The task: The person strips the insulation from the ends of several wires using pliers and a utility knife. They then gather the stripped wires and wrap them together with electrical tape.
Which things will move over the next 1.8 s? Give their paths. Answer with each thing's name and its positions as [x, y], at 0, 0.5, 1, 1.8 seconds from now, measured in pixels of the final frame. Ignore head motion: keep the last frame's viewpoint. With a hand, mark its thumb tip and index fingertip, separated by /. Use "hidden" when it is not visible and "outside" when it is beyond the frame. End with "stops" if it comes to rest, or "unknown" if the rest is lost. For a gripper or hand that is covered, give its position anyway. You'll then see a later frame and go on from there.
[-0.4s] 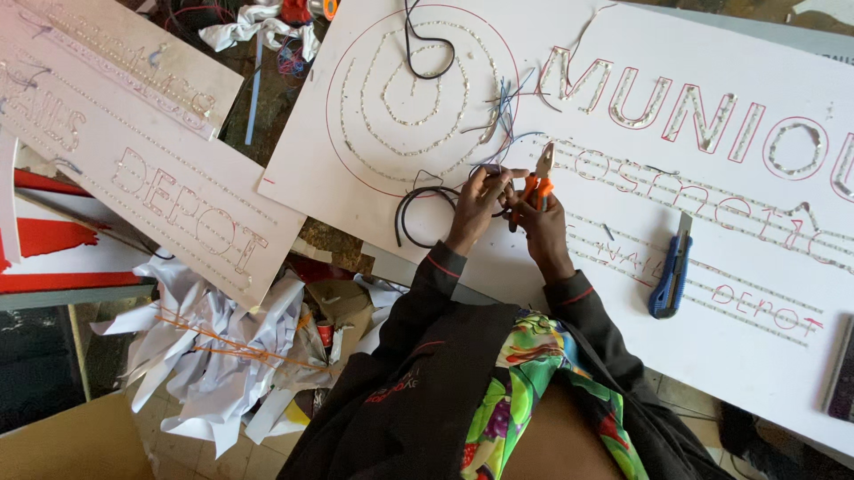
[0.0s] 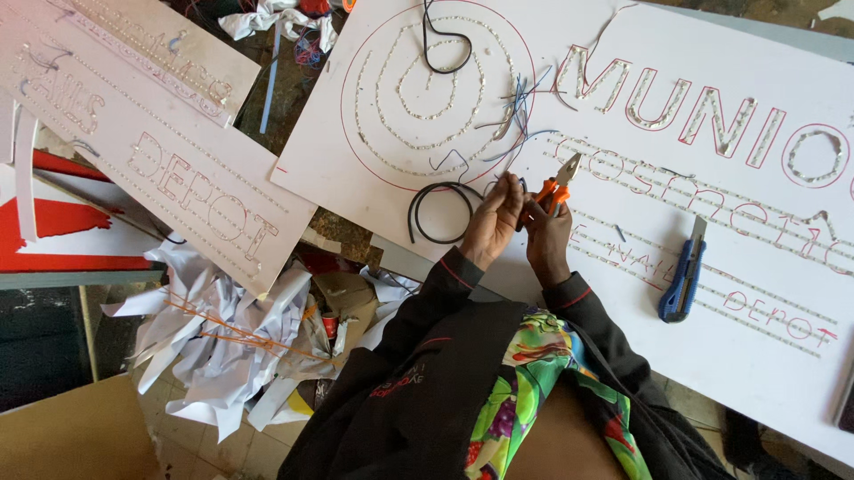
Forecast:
orange-handled pliers: [554, 189] [540, 194] [522, 179] [514, 200]
coiled black cable: [446, 209] [444, 210] [428, 203] [424, 164]
left hand: [512, 173]/[518, 162] [501, 171]/[511, 170] [520, 172]/[527, 172] [486, 164]/[494, 158]
right hand: [523, 197]/[536, 193] [516, 211]/[526, 205] [492, 198]/[503, 190] [503, 228]/[506, 220]

